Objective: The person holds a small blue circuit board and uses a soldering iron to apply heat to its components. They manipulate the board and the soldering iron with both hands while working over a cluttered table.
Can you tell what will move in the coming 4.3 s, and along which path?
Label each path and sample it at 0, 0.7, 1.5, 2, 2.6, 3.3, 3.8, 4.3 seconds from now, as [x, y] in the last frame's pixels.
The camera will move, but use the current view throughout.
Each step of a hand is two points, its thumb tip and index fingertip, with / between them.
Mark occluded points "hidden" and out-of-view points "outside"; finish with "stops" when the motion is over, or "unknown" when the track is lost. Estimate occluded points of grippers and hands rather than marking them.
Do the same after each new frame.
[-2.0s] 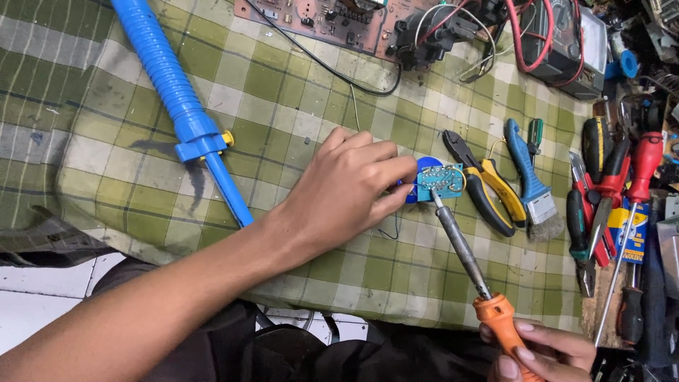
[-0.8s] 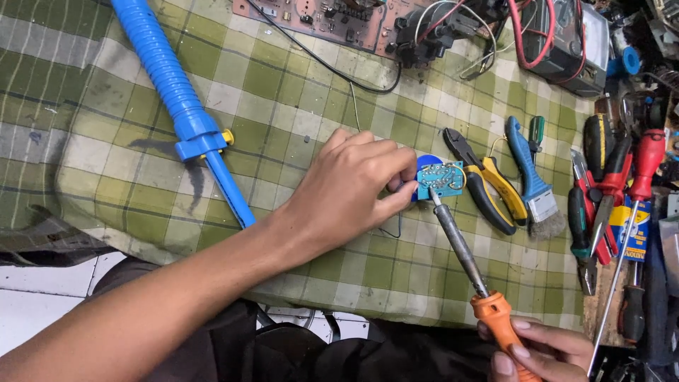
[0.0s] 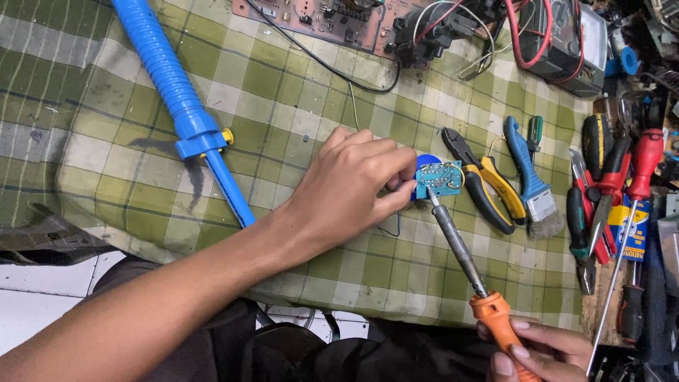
orange-handled soldering iron: [485, 298] [487, 298] [490, 300] [490, 300] [486, 296] [489, 296] [491, 298] [504, 305]
right hand: [503, 347]/[518, 346] [503, 344]/[519, 346] [506, 345]/[523, 350] [507, 349]/[523, 348] [506, 347]/[518, 347] [511, 350]/[526, 350] [514, 345]/[527, 350] [536, 366]/[536, 338]

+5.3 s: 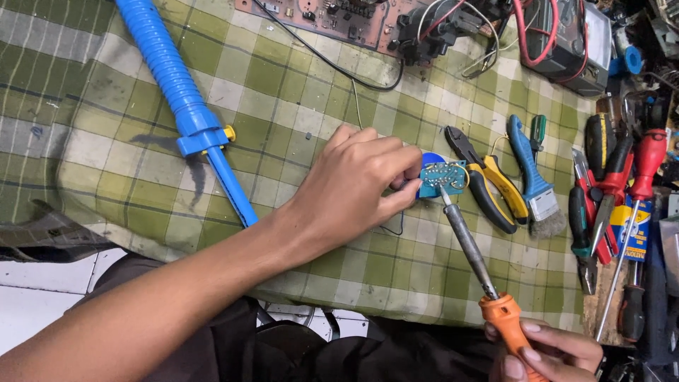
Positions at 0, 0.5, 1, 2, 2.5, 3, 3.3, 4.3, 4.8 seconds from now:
orange-handled soldering iron: [495, 299] [489, 294] [492, 298] [488, 295] [488, 295] [491, 298] [486, 296] [481, 297] [480, 296]
right hand: [514, 351]/[531, 353] [511, 344]/[526, 347] [511, 348]/[527, 349] [509, 349]/[525, 346] [506, 346]/[521, 347] [506, 350]/[524, 352] [500, 344]/[513, 345] [493, 346]/[502, 345] [492, 344]/[501, 346]

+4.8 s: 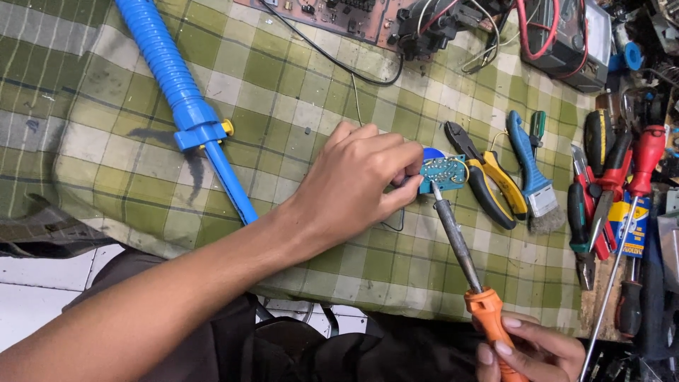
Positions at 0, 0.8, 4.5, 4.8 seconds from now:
orange-handled soldering iron: [478, 292] [478, 292] [525, 307] [537, 304]
right hand: [490, 339]/[499, 342] [491, 339]/[498, 338] [556, 348]/[513, 337] unknown

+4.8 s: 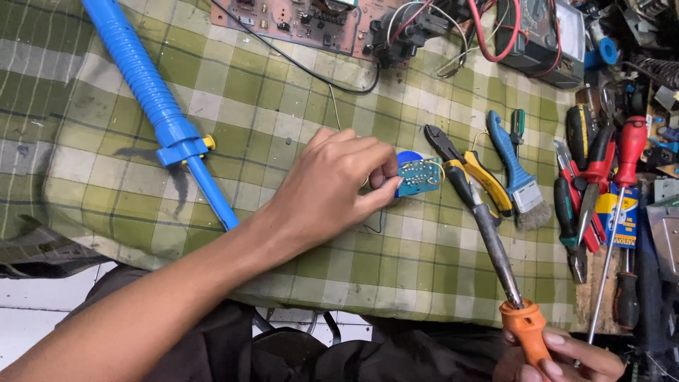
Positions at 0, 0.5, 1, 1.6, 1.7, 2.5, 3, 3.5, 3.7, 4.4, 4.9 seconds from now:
small blue circuit board: [418, 176] [418, 170] [426, 173] [440, 170] [441, 166] [436, 171] [434, 181] [432, 178] [432, 178] [427, 176] [427, 175]
orange-handled soldering iron: [528, 298] [545, 295] [558, 292] [617, 245] [615, 244] [569, 277] [568, 276] [523, 281] [516, 280] [510, 276] [508, 275]
left hand: [395, 183]/[383, 183] [390, 178]/[378, 174] [399, 188]/[391, 172] [410, 193]/[406, 186] [409, 192]/[408, 185] [411, 188]/[402, 180] [382, 167]/[400, 176] [385, 168]/[397, 179] [387, 166]/[395, 179] stops

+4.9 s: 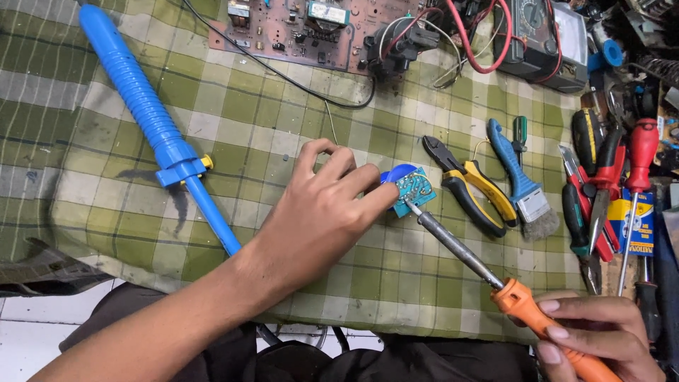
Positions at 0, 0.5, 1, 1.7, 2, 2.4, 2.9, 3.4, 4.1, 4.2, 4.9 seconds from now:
left hand: [372, 178]/[379, 195] [374, 182]/[379, 195] [366, 177]/[376, 196] [367, 176]/[376, 195] [382, 182]/[378, 199] [390, 185]/[377, 202] [397, 188]/[383, 207] [396, 191]/[383, 204] stops

